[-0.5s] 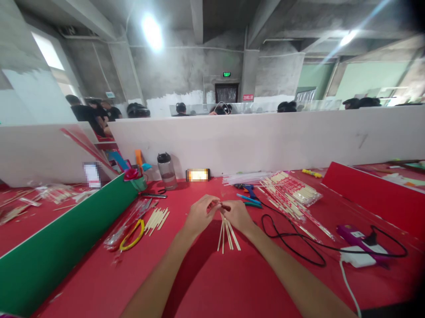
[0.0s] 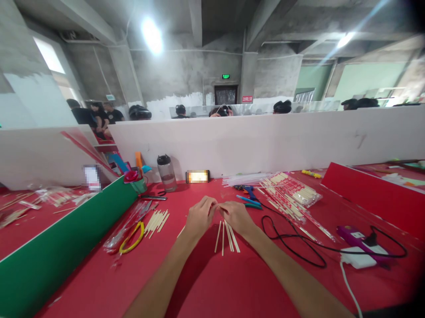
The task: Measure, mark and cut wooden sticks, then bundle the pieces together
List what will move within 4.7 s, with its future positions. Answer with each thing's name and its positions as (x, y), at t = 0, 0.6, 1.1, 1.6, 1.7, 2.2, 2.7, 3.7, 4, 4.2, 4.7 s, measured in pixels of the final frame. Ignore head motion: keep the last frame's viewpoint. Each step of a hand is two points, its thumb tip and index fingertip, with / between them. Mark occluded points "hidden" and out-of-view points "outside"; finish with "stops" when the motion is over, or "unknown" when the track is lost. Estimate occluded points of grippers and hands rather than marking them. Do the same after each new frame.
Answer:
pair of short wooden sticks: (218, 207) (219, 208) (223, 208) (227, 202) (227, 202) (226, 204) (223, 206) (210, 227) (211, 228) (211, 229) hidden
left hand: (216, 206)/(216, 207) (211, 209)/(215, 208) (216, 206)/(216, 211) (224, 216)/(222, 214) (224, 220)/(223, 213) (221, 220)/(223, 212) (224, 217)/(222, 215) (207, 234)/(206, 237) unknown
right hand: (220, 209)/(218, 210) (220, 209)/(219, 213) (222, 203)/(223, 210) (226, 197)/(225, 200) (227, 197)/(226, 199) (226, 197)/(225, 200) (223, 201)/(221, 204) (227, 223)/(227, 218) (229, 227)/(228, 221) stops

